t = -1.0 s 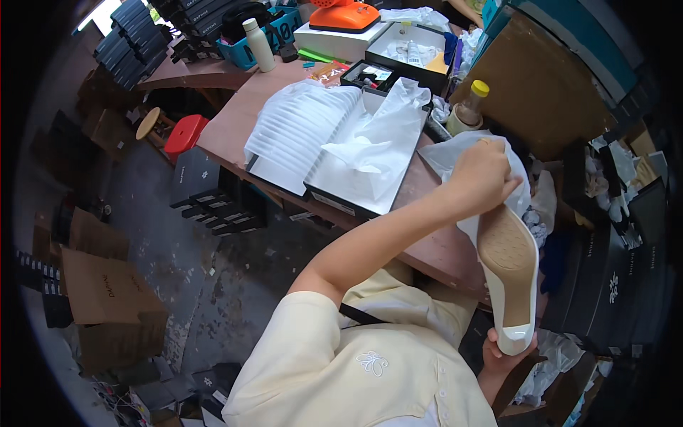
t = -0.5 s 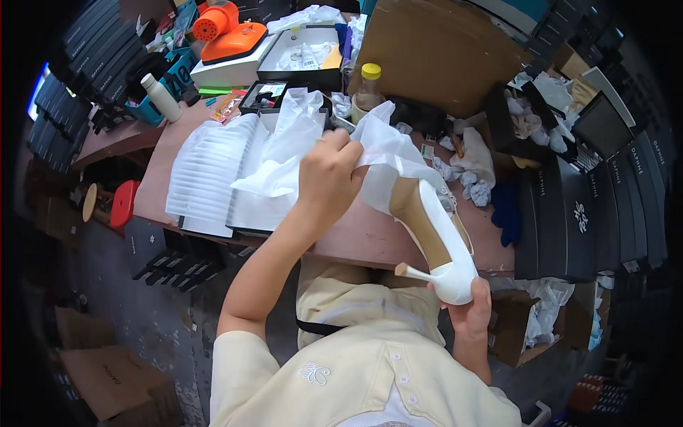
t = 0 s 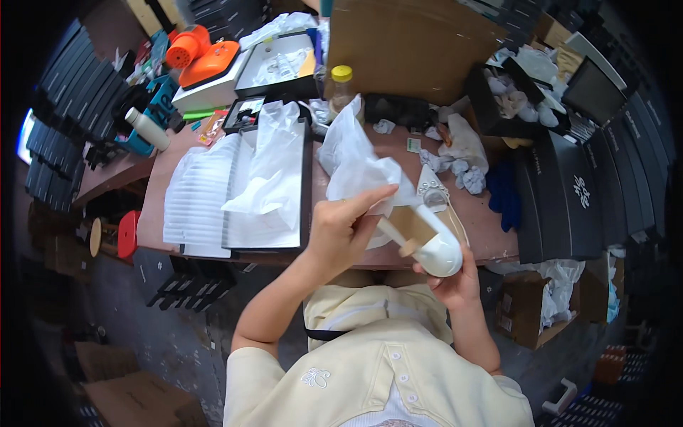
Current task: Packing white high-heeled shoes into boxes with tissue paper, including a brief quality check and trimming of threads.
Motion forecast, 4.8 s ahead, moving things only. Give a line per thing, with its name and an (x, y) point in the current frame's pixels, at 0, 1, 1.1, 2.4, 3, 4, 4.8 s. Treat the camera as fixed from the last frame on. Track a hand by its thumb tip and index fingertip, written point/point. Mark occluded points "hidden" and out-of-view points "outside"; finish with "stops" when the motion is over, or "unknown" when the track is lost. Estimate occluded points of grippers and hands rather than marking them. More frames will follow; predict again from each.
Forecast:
white high-heeled shoe: (418, 230) (337, 210) (342, 208) (415, 205) (264, 202) hidden hidden
white high-heeled shoe: (440, 205) (440, 205) (440, 205) (440, 205) (440, 205) (440, 205) (455, 231)
white tissue shoe bag: (361, 171) (342, 166) (355, 155) (439, 182) (305, 162) (288, 192) (288, 192)
white tissue shoe bag: (269, 165) (269, 165) (269, 165) (269, 165) (162, 126) (424, 161) (377, 146)
left hand: (369, 213)/(385, 187) (313, 237)/(282, 205) (345, 229)/(314, 182) (399, 240)/(406, 192) (117, 195)/(113, 187) (343, 200)/(344, 197) (342, 119)/(361, 99)
right hand: (462, 247)/(430, 239) (336, 240)/(333, 218) (339, 242)/(340, 215) (438, 195)/(428, 179) (270, 203)/(276, 178) (478, 172)/(479, 170) (485, 261)/(468, 243)

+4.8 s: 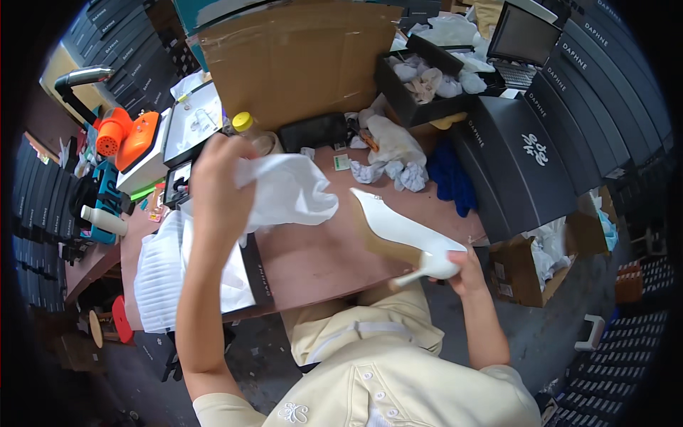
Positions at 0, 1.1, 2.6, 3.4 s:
white high-heeled shoe: (406, 237) (384, 295) hidden hidden
white tissue shoe bag: (283, 192) (300, 227) (340, 223) (338, 260)
left hand: (241, 178)/(250, 153) (347, 231)/(341, 225) (252, 140)/(254, 142) (189, 221)/(211, 219)
right hand: (443, 261)/(423, 245) (417, 335)/(412, 303) (363, 244)/(366, 231) (350, 254)/(351, 213)

